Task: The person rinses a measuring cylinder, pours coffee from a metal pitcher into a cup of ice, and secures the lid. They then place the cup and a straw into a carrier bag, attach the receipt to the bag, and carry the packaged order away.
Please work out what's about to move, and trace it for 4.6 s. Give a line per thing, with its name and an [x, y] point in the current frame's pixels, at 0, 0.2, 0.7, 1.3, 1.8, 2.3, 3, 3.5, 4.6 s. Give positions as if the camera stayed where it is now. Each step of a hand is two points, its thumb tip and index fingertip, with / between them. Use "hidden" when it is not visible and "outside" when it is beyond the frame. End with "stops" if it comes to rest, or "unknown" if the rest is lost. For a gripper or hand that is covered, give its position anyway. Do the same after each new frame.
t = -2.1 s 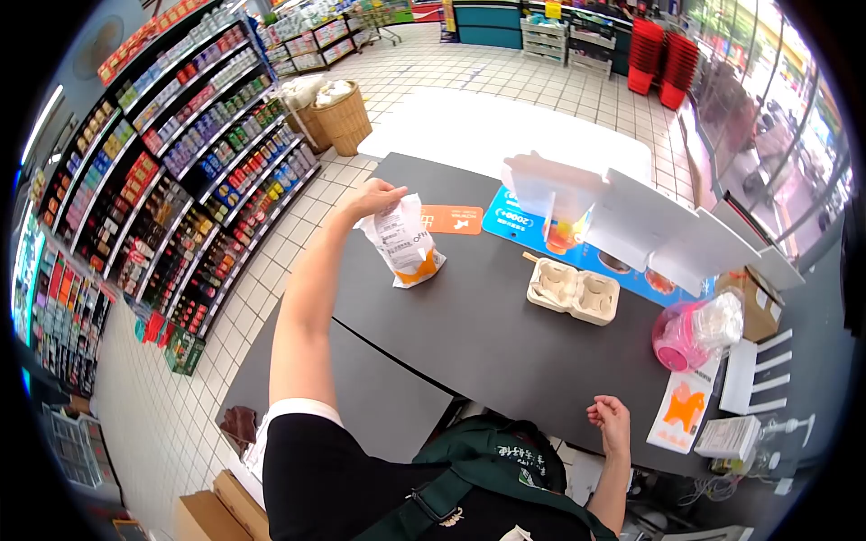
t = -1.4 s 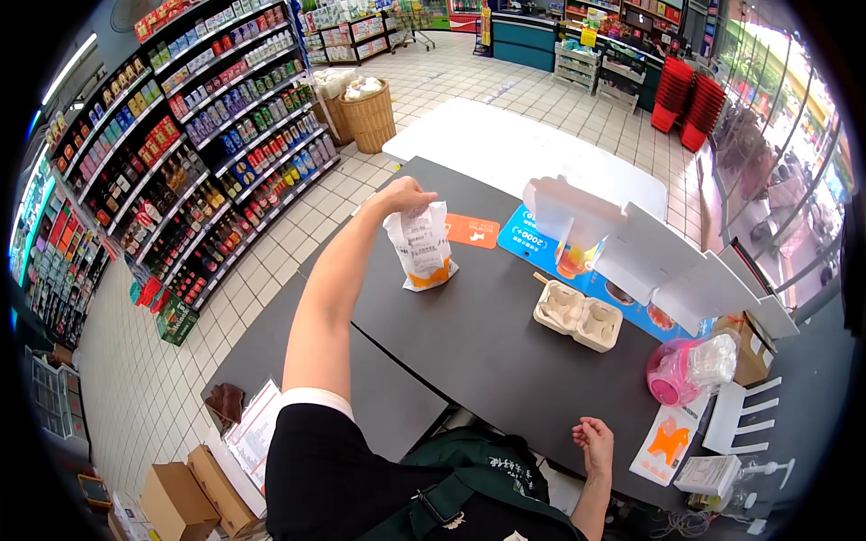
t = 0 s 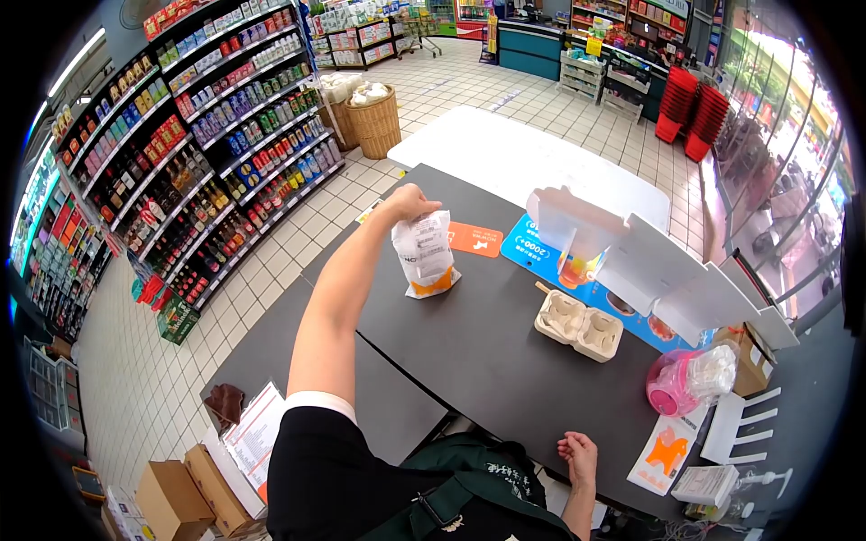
white and orange paper bag with receipt: [426, 254] [425, 254] [411, 252] [410, 276] [410, 277] [410, 278] [400, 233] [397, 235] [389, 236]
left hand: [438, 212]/[422, 213] [427, 193]/[417, 210] [396, 190]/[403, 205] [407, 249]/[409, 239] [407, 252]/[410, 240] [409, 255]/[409, 244] [360, 178]/[367, 178] [356, 178]/[366, 189] [492, 252]/[476, 231]
right hand: [570, 435]/[567, 434] [570, 433]/[566, 433] [559, 420]/[555, 420] [556, 421]/[551, 420] [552, 425]/[548, 424] [549, 427]/[545, 426] stops

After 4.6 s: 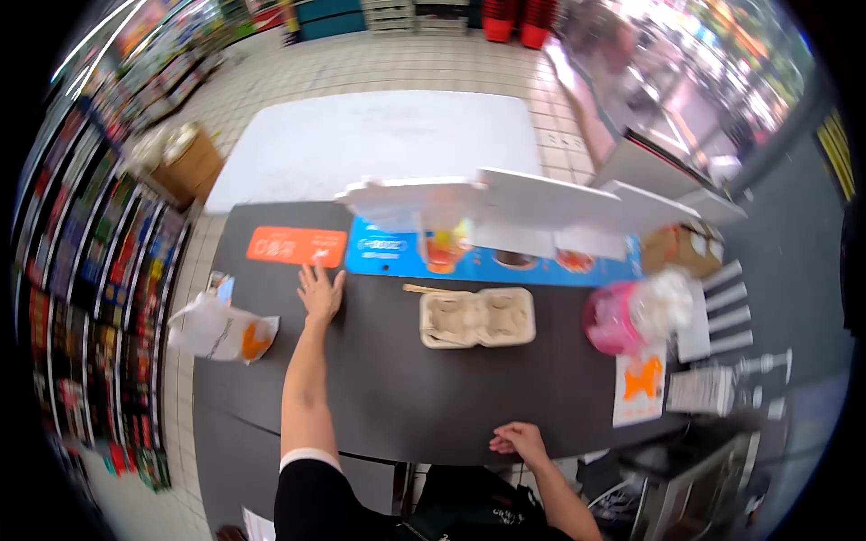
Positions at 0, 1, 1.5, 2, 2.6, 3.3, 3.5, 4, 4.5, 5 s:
white carton: [700, 390] [700, 390] [700, 390] [700, 390] [710, 490] outside outside outside outside outside
left hand: [342, 275]/[314, 259] outside [630, 534]/[637, 528] [719, 416]/[735, 387] [703, 474]/[732, 464] outside outside outside outside outside
right hand: [501, 429]/[495, 432] outside outside outside outside outside outside outside outside outside

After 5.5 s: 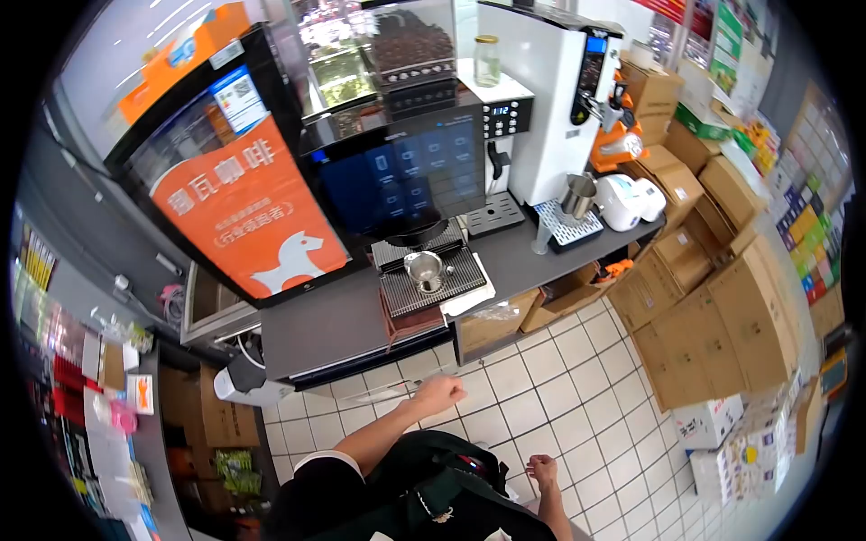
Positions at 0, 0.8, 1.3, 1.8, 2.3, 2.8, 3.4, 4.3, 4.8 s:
left hand: [462, 394]/[456, 393] [422, 395]/[417, 395] [509, 387]/[504, 384] [640, 427]/[622, 430] [692, 476]/[679, 476] outside outside unknown
right hand: [531, 458]/[529, 458] [453, 274]/[456, 268] [567, 389]/[572, 385] [630, 477]/[627, 474] [652, 522]/[646, 522] outside outside unknown

